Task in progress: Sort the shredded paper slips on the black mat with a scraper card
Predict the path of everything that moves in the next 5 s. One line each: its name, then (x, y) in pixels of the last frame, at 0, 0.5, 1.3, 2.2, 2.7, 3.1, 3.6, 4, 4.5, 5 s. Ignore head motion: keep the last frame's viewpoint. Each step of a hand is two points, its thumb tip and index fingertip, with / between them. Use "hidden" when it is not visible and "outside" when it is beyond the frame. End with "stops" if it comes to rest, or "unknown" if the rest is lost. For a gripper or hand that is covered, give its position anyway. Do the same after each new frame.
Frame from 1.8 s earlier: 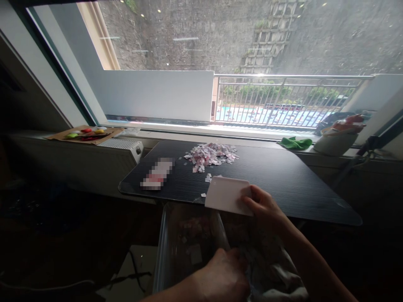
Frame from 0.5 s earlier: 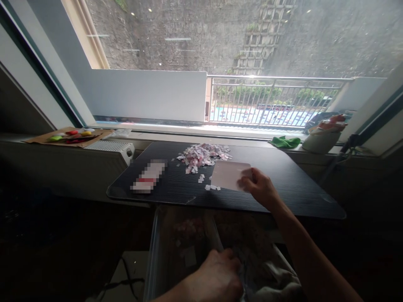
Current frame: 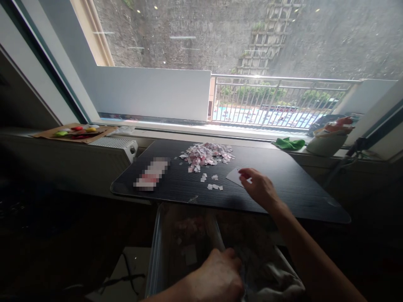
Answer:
left hand: (235, 296)/(229, 295) (237, 296)/(230, 294) (238, 294)/(230, 292) (208, 296)/(214, 276) unknown
right hand: (242, 178)/(238, 173) (211, 187)/(210, 188) (202, 176)/(196, 177) (269, 245)/(257, 230) (270, 246)/(259, 230) (270, 229)/(262, 231) (259, 182)/(258, 175) (249, 180)/(247, 175) stops

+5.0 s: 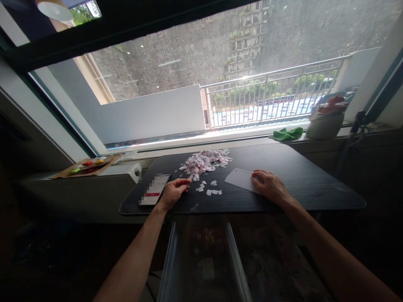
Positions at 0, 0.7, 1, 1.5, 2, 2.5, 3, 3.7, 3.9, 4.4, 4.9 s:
white scraper card: (243, 180) (243, 180) (243, 180) (243, 180) (243, 180) (243, 180) (243, 180) (249, 180) (246, 183) (235, 175) (238, 177)
left hand: (190, 185)/(191, 182) (193, 193)/(197, 193) (196, 195)/(200, 193) (214, 184)/(215, 186) (209, 188)/(213, 188) (208, 189)/(208, 190) (212, 190)/(210, 191) (209, 192)/(212, 190) (210, 193)/(213, 189) (203, 192)/(206, 188) (203, 193)/(207, 191)
right hand: (254, 179)/(250, 177) (254, 178)/(250, 177) (253, 178)/(250, 177) (253, 178)/(250, 177) (253, 178)/(250, 177) (247, 183)/(249, 175) (248, 181)/(249, 176) (251, 184)/(256, 174) (253, 180)/(251, 167) (244, 176)/(243, 176) (247, 176)/(246, 173)

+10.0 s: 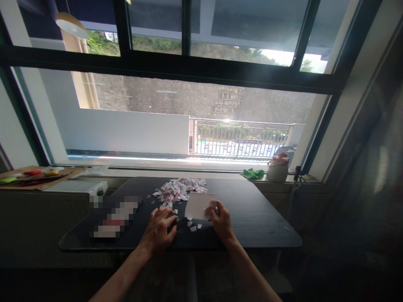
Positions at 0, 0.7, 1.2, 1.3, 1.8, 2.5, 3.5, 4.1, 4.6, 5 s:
white scraper card: (201, 206) (203, 204) (215, 210) (217, 211) (212, 214) (208, 211) (208, 218) (209, 220) (209, 224) (210, 214)
small bunch of paper slips: (193, 226) (193, 226) (193, 226) (192, 225) (193, 229) (196, 235) (202, 245) (205, 246) (206, 252) hidden
left hand: (173, 226)/(178, 219) (169, 222)/(174, 221) (163, 218)/(168, 215) stops
right hand: (209, 208)/(209, 205) (212, 206)/(212, 203) (225, 208)/(222, 206) (227, 209)/(225, 207) (223, 210)/(221, 208) (221, 214)/(218, 202) (220, 211)/(217, 202) (222, 212)/(216, 203) (223, 211)/(218, 204) (223, 208)/(221, 202)

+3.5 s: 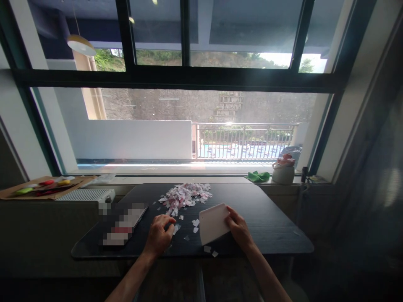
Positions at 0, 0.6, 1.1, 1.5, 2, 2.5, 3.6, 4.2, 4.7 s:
white scraper card: (214, 223) (215, 224) (216, 229) (217, 219) (213, 216) (219, 221) (217, 226) (211, 214) (215, 215)
small bunch of paper slips: (210, 251) (213, 252) (214, 258) hidden hidden hidden hidden hidden hidden

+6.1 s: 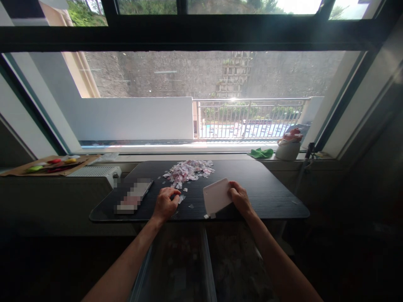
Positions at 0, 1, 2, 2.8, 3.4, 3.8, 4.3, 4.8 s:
white scraper card: (217, 196) (222, 196) (216, 196) (214, 189) (208, 193) (206, 199) (207, 196) (198, 186)
right hand: (231, 189)/(225, 185) (236, 188)/(230, 185) (229, 189)/(225, 184) (227, 188)/(225, 184) (220, 192)/(218, 188) (217, 195)/(215, 191) (217, 194)/(215, 189) (209, 188)/(208, 183)

